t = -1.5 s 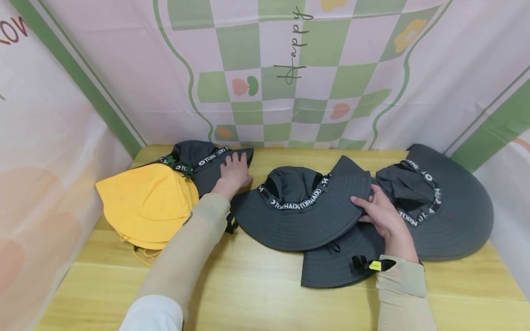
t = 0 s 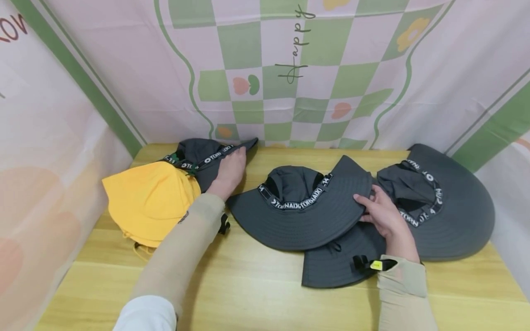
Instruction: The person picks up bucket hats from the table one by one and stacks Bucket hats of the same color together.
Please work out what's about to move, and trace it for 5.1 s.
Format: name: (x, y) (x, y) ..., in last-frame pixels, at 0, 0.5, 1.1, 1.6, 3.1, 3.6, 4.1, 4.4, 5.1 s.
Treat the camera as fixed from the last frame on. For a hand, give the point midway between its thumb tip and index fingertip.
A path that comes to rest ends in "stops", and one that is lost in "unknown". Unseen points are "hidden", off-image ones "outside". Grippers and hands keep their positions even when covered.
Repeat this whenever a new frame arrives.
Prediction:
dark grey bucket hat with lettered band: (210, 162) (217, 161) (232, 162) (248, 171) (282, 193) (286, 197) (289, 195) (292, 195) (295, 199)
dark grey bucket hat with lettered band: (300, 207) (300, 204) (301, 202) (308, 201) (341, 176) hidden hidden hidden hidden
left hand: (253, 154) (259, 148) (275, 147) (301, 161) (355, 194) (364, 194) (354, 201) (325, 192) (273, 182)
right hand: (371, 187) (373, 186) (370, 185) (367, 184) (363, 185) (365, 185) (361, 184) (360, 184) (363, 180)

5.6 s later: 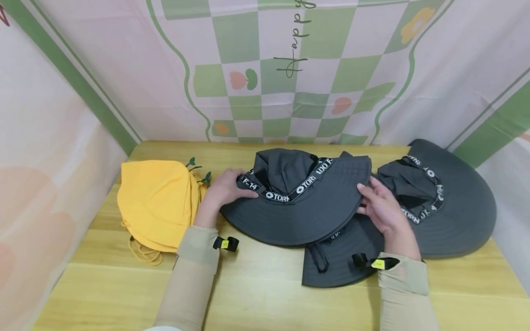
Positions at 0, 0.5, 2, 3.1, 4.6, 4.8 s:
dark grey bucket hat with lettered band: (294, 197) (289, 187) (267, 173) (263, 170) (269, 178) (269, 179)
dark grey bucket hat with chin strap: (341, 255) (341, 255) (339, 227) (342, 229) (327, 222) (322, 218)
left hand: (263, 184) (257, 174) (240, 161) (237, 161) (251, 168) (255, 169)
right hand: (367, 176) (365, 179) (335, 185) (336, 189) (348, 177) (347, 175)

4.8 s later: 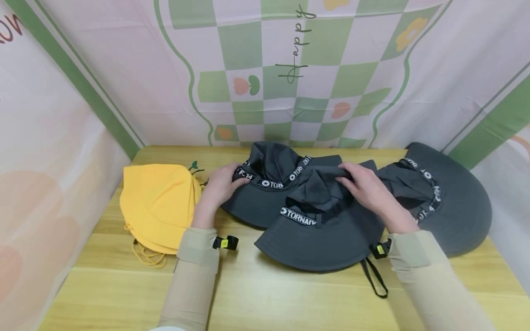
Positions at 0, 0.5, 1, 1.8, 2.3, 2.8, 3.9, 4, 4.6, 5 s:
dark grey bucket hat with chin strap: (325, 217) (318, 215) (308, 211) (300, 203) (297, 199) (297, 194) stops
left hand: (257, 172) (262, 172) (265, 172) (274, 176) (275, 180) stops
right hand: (347, 176) (343, 175) (337, 172) (330, 165) (328, 162) (328, 157) (322, 154) (321, 155) (318, 159) (320, 160)

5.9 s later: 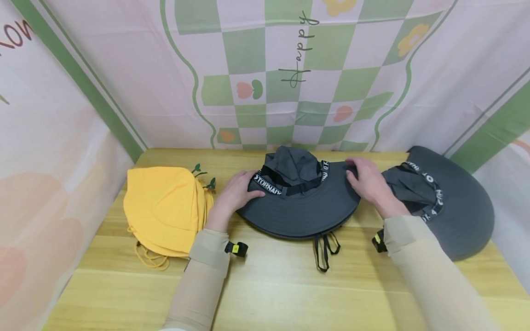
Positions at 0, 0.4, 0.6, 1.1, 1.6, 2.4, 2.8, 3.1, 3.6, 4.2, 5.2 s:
dark grey bucket hat with lettered band: (441, 202) (441, 202) (441, 202) (441, 201) (440, 201) (441, 203) (437, 207) (424, 212) (399, 215) (376, 216) (365, 213)
right hand: (358, 165) (382, 170) (390, 172) (398, 181) (393, 184) (394, 185) (396, 185) (392, 179) (383, 169) (366, 166) (349, 164)

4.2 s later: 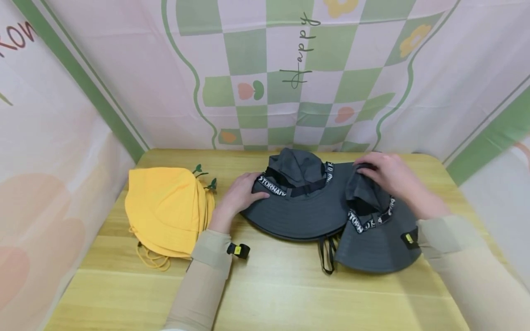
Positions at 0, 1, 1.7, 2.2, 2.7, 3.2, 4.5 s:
dark grey bucket hat with chin strap: hidden (300, 193) (297, 193) (295, 193) (288, 193) (282, 188) hidden
dark grey bucket hat with lettered band: (378, 218) (366, 215) (365, 211) (349, 205) (340, 207) (326, 203) (317, 199)
right hand: (367, 167) (350, 165) (373, 153) (361, 147) (339, 152) (332, 149) (315, 151)

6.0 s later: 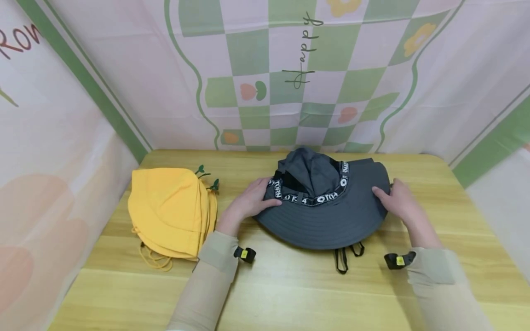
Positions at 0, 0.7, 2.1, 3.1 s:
dark grey bucket hat with lettered band: (319, 199) (319, 197) (357, 202) (380, 203)
left hand: (289, 188) (290, 188) (310, 201) (335, 202)

